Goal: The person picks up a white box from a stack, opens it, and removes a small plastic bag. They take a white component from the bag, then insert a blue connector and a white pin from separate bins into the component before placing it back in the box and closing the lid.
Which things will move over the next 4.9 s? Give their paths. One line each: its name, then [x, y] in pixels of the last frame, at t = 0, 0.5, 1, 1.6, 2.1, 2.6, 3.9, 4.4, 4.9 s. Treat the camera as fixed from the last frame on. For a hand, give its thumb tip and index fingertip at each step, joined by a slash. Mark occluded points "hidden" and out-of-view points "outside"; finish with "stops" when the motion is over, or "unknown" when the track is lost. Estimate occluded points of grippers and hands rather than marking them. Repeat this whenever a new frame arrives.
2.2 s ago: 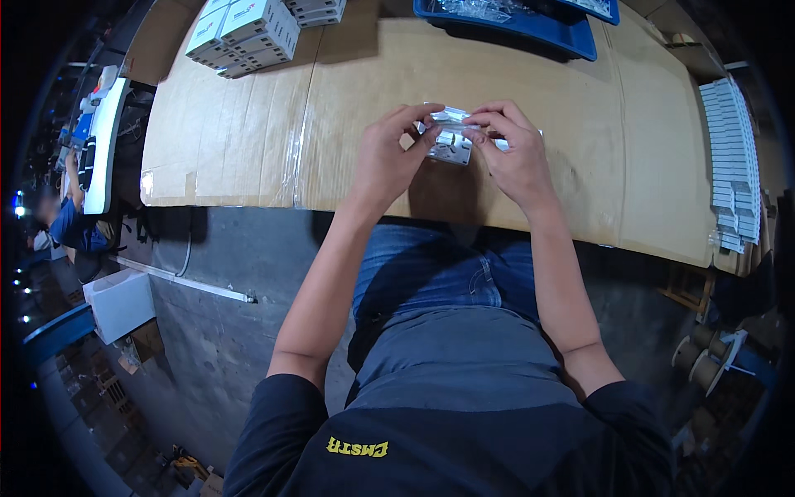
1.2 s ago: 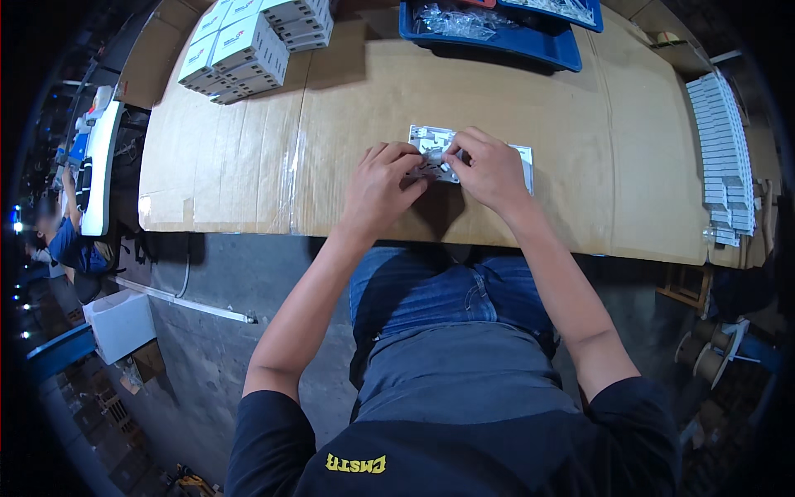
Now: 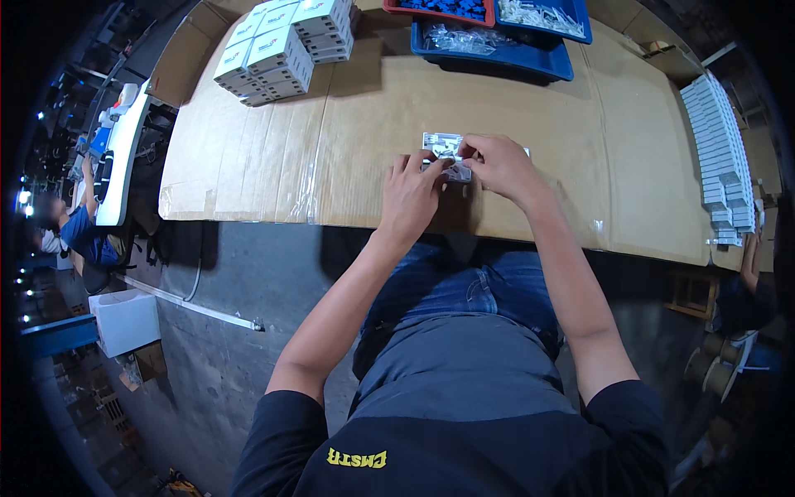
small blue connector: hidden hidden hidden hidden hidden outside [452, 129] [435, 140] [437, 136]
left hand: [436, 183]/[445, 165] [437, 182]/[447, 165] [436, 183]/[441, 163] [451, 192]/[427, 131] [453, 189]/[430, 135] [454, 186]/[431, 132] stops
right hand: [471, 161]/[467, 155] [473, 166]/[465, 155] [477, 163]/[471, 158] [502, 54]/[499, 50] outside outside [452, 143]/[450, 116] [441, 148]/[441, 135] [440, 162]/[441, 143]

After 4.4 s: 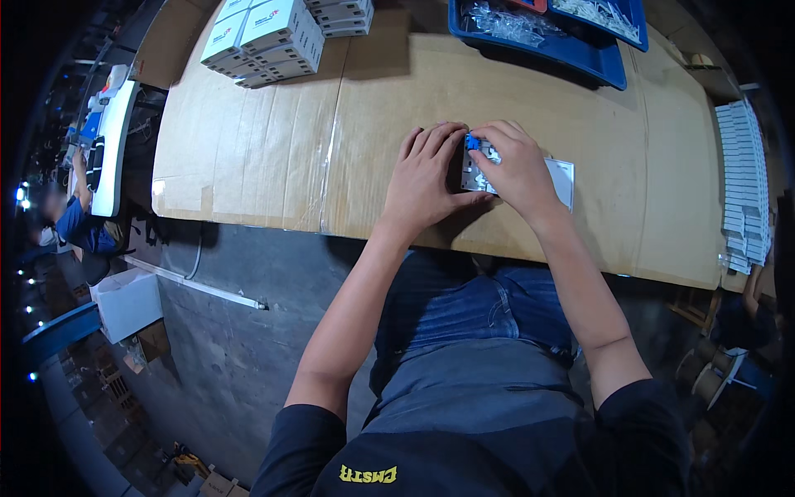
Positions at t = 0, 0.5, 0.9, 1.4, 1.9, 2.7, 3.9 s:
white plastic box base: [484, 165] [484, 165] [484, 165] [477, 155] [509, 145] [514, 143] [543, 180]
white square lid with logo: [551, 184] [551, 184] [554, 186] [604, 187] [626, 163] [628, 150] [652, 179]
small clear plastic bag of parts: [491, 170] [491, 170] [491, 170] [478, 156] [507, 146] [511, 144] [543, 173]
small blue connector: [472, 143] [475, 139] [474, 143] [456, 130] [529, 117] [532, 118] [561, 203]
left hand: [488, 195]/[463, 131] [484, 191]/[466, 129] [489, 194]/[467, 129] [478, 172]/[453, 121] [446, 100]/[519, 92] [477, 117]/[519, 95] [502, 130]/[567, 149]
right hand: [478, 153]/[479, 136] [475, 169]/[477, 145] [569, 217]/[558, 166] [648, 205]/[615, 182] [646, 164]/[619, 115] [662, 177]/[593, 105] [693, 166]/[638, 119]

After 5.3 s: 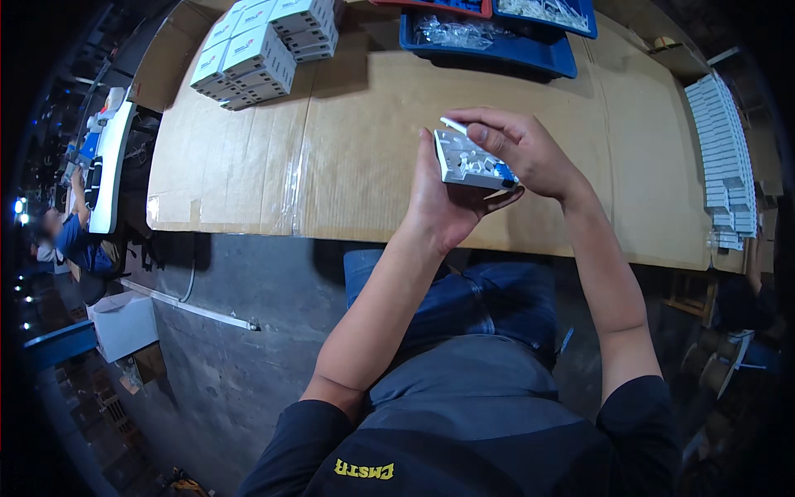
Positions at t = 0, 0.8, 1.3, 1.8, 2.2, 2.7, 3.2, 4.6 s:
white plastic box base: [473, 163] [476, 161] [492, 183] [516, 203] [506, 206] [507, 186] [480, 162] [493, 163]
white square lid with logo: [466, 130] [467, 132] [483, 160] [512, 186] [520, 214] [523, 189] [489, 172] [497, 175]
small clear plastic bag of parts: [471, 159] [472, 157] [489, 178] [515, 197] hidden hidden hidden hidden
small blue connector: [504, 173] [503, 174] [519, 200] [542, 218] hidden hidden hidden hidden
left hand: [424, 130]/[484, 130] [434, 125]/[488, 128] [454, 144]/[509, 153] [480, 159]/[537, 170] [466, 147]/[528, 161] [512, 174]/[519, 167] [496, 192]/[492, 132] [500, 187]/[503, 144]
right hand: [471, 132]/[450, 121] [466, 128]/[453, 132] [485, 161]/[470, 154] [526, 192]/[492, 168] [532, 216]/[494, 168] [512, 225]/[557, 104] [528, 170]/[496, 164] [522, 165]/[518, 141]

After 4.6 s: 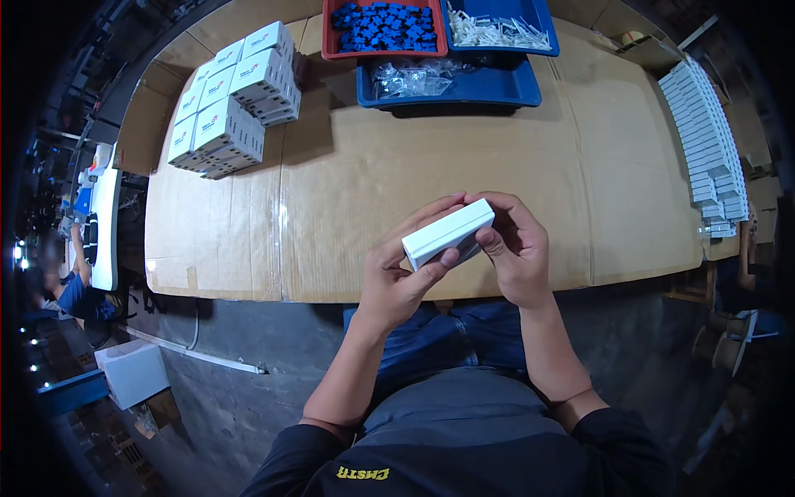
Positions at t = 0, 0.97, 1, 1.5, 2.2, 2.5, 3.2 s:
white plastic box base: [448, 231] [410, 211] [408, 210] [445, 219] [439, 240] stops
white square lid with logo: [453, 242] [416, 216] [412, 213] [440, 234] [439, 254] [441, 250] [440, 246]
left hand: [458, 254]/[458, 209] [394, 214]/[418, 207] [377, 209]/[408, 204] [437, 237]/[410, 186] [434, 262]/[429, 229] [438, 268]/[429, 227] [439, 254]/[437, 226]
right hand: [477, 232]/[474, 202] [457, 229]/[450, 199] [450, 234]/[443, 203] [461, 232]/[479, 180] [451, 264]/[457, 229] [454, 261]/[459, 231] [445, 253]/[442, 226]

